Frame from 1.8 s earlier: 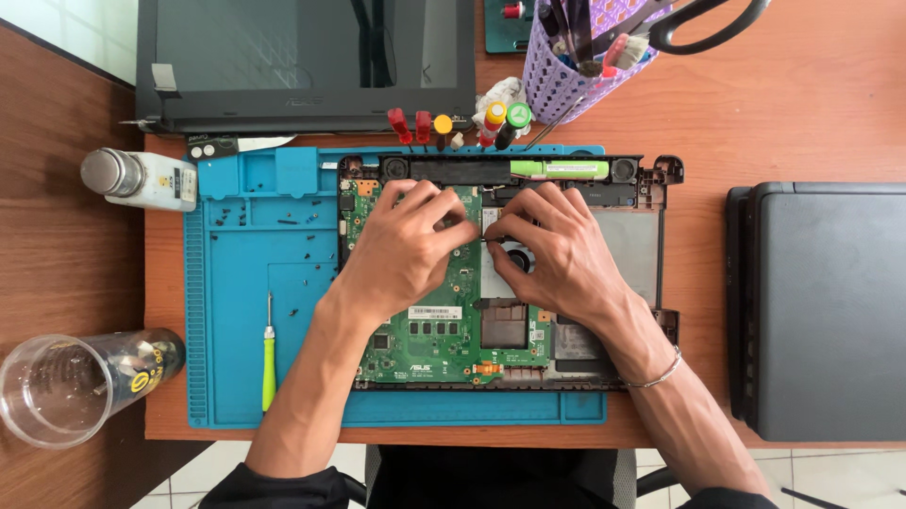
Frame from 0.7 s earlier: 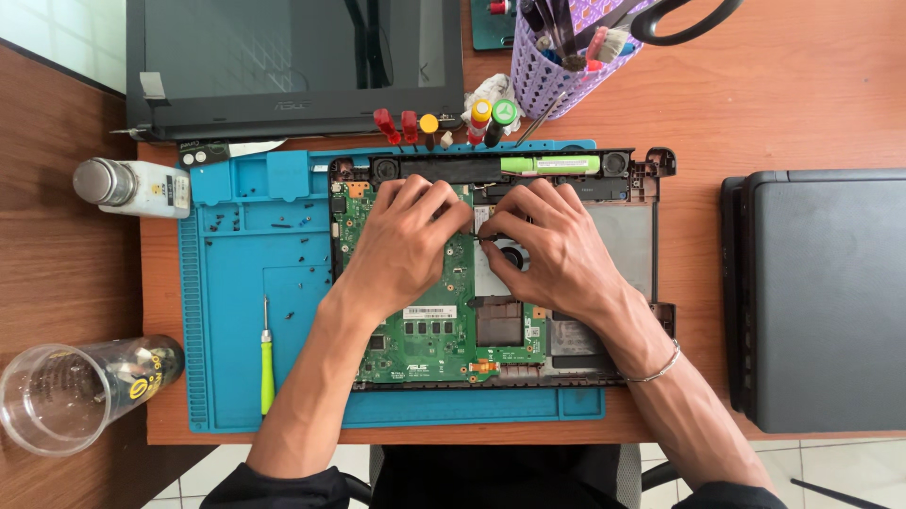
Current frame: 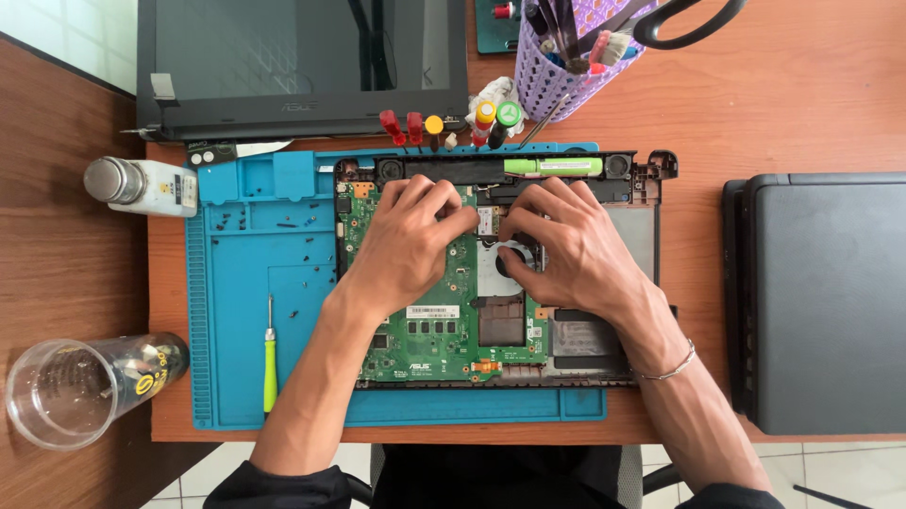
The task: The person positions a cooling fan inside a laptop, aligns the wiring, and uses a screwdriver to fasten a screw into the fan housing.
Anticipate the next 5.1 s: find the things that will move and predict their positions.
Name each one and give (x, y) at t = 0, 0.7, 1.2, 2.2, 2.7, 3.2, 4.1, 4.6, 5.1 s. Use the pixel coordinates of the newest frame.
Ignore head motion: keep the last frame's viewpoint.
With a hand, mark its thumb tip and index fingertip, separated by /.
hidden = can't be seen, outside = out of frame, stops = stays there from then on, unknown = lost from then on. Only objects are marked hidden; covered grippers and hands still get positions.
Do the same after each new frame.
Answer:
left hand: (439, 228)/(466, 223) (434, 231)/(463, 225) (433, 228)/(462, 222) (453, 241)/(456, 228) (460, 238)/(458, 224) (448, 242)/(453, 228) (451, 242)/(450, 231) (447, 240)/(455, 221) (448, 252)/(478, 227)
right hand: (507, 253)/(509, 240) (511, 250)/(514, 243) (512, 251)/(514, 242) (512, 249)/(513, 244) (512, 249)/(512, 242) (519, 252)/(515, 244) (508, 247)/(509, 215) (510, 231)/(498, 210) (513, 226)/(506, 206)

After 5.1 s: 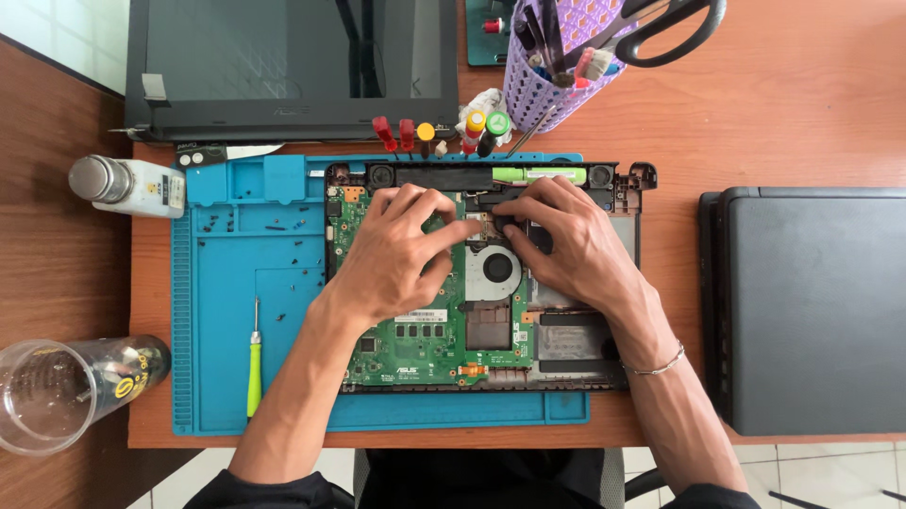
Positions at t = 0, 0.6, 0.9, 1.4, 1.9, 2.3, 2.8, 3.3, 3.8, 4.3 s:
left hand: (442, 255)/(472, 230) (446, 255)/(476, 235) (445, 252)/(476, 236) (433, 233)/(450, 225) (434, 234)/(450, 226) (433, 234)/(447, 228) (433, 235)/(446, 226) (433, 243)/(449, 241) (447, 259)/(473, 251) (451, 262)/(473, 253)
right hand: (507, 229)/(500, 210) (503, 241)/(494, 217) (493, 240)/(491, 216) (492, 243)/(491, 214) (492, 244)/(489, 212) (492, 241)/(490, 217) stops

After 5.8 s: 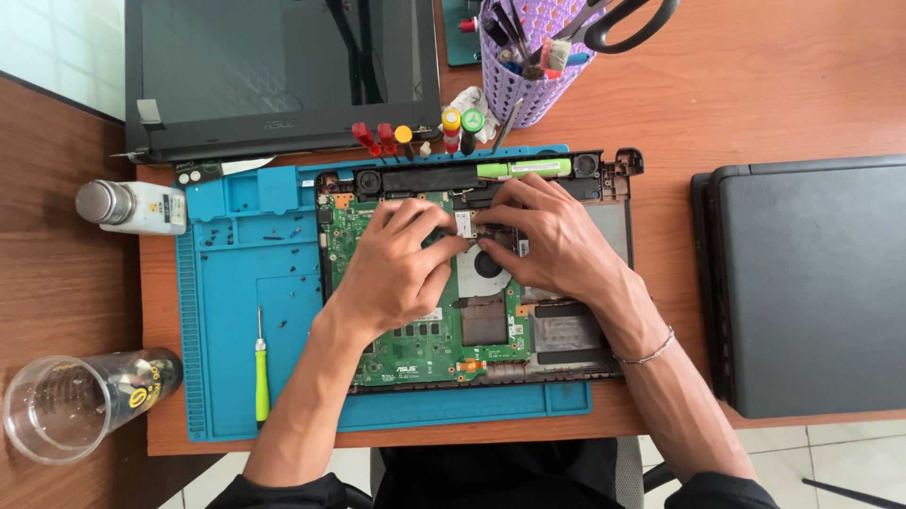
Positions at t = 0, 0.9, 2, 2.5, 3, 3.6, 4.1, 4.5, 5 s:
left hand: (444, 261)/(459, 248) (457, 262)/(461, 249) (463, 276)/(465, 245) (449, 262)/(455, 241) (445, 265)/(454, 241) stops

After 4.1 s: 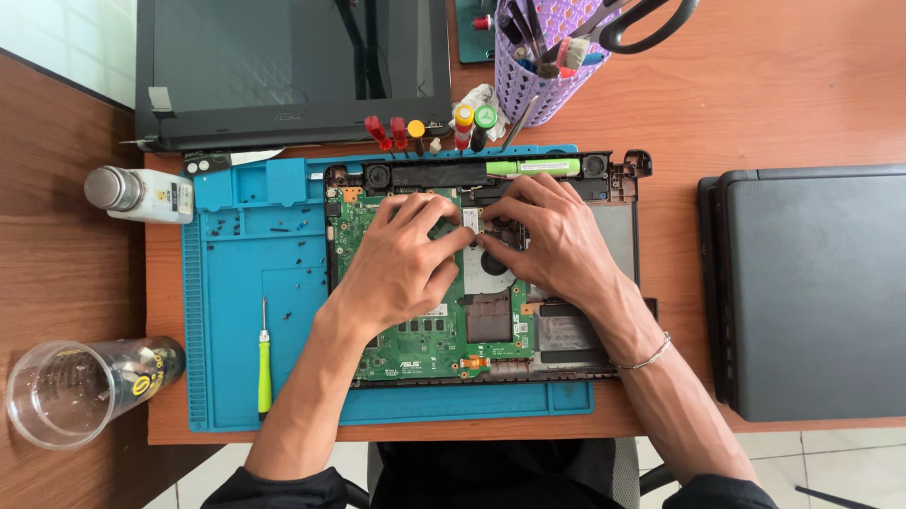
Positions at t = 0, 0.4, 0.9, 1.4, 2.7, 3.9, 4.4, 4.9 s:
left hand: (448, 260)/(463, 241) (447, 260)/(463, 238) (447, 259)/(461, 238) (447, 257)/(460, 238) (435, 242)/(446, 237) (454, 275)/(482, 268) (424, 230)/(436, 221) (447, 253)/(484, 232)
right hand: (483, 239)/(487, 217) (483, 242)/(486, 218) (481, 242)/(487, 219) (481, 243)/(489, 218) (495, 254)/(487, 219) (509, 260)/(486, 219) (509, 262)/(490, 222) (534, 214)/(533, 187)

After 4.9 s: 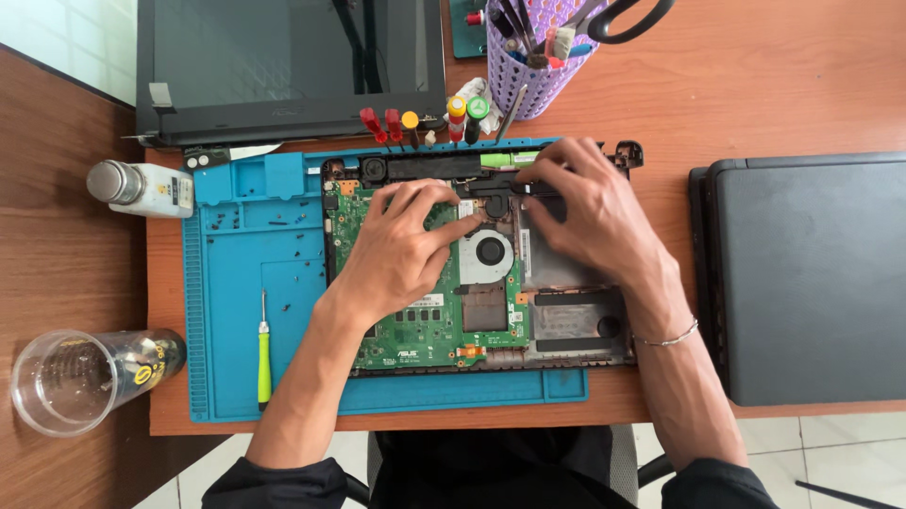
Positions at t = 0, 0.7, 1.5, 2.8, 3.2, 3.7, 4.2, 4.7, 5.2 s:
green-handled screwdriver: (263, 351) (263, 351) (263, 351) (261, 344) (308, 308) (288, 318) (254, 354) (249, 356) (254, 368)
left hand: (444, 243)/(479, 222) (426, 221)/(442, 207) (436, 241)/(466, 223) (268, 359)/(252, 364) (290, 332)/(285, 328) (277, 334)/(267, 326) (234, 372)/(230, 365) (226, 374)/(226, 373) (232, 384)/(230, 381)
right hand: (529, 204)/(527, 178) (560, 177)/(564, 141) (497, 248)/(482, 215) (497, 250)/(485, 210) (496, 252)/(484, 206) (489, 256)/(484, 220) (316, 323)/(306, 300) (294, 323)/(281, 311) (303, 307)/(302, 295)

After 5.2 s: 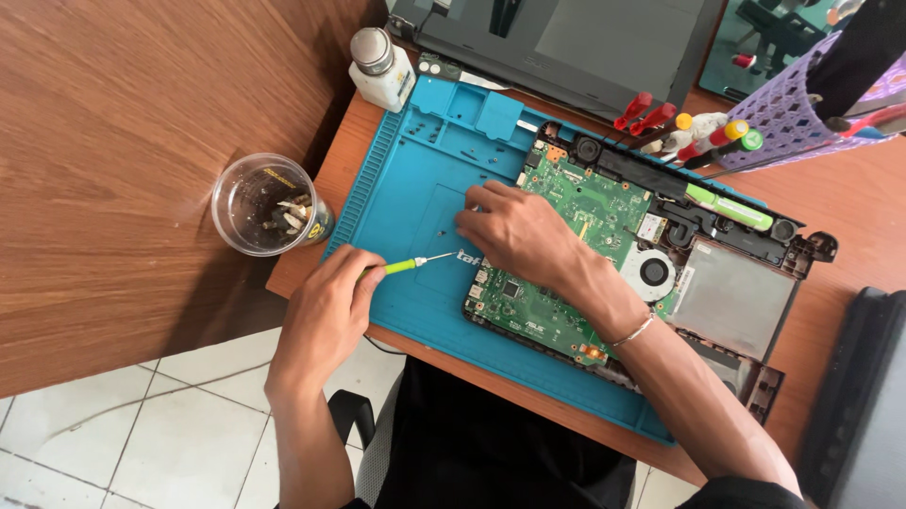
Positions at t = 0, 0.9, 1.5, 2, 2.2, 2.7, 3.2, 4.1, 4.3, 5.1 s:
green-handled screwdriver: (401, 266) (440, 254) (532, 239) (639, 199) (660, 194) (684, 199) (685, 201) (694, 199) (698, 198) (703, 202)
left hand: (381, 270)/(377, 266) (414, 247)/(410, 251) (503, 224)/(494, 226) (628, 190)/(591, 182) (635, 194)/(610, 177) (660, 200)/(639, 181) (661, 193)/(634, 182) (667, 194)/(646, 180) (670, 195)/(650, 177) (677, 199)/(656, 182)
right hand: (461, 235)/(464, 224) (515, 260)/(503, 236) (589, 262)/(589, 249) (682, 249)/(693, 237) (684, 249)/(693, 237) (683, 252)/(693, 244) (689, 252)/(701, 245) (690, 253)/(699, 246) (689, 255)/(699, 247) (695, 259)/(711, 256)

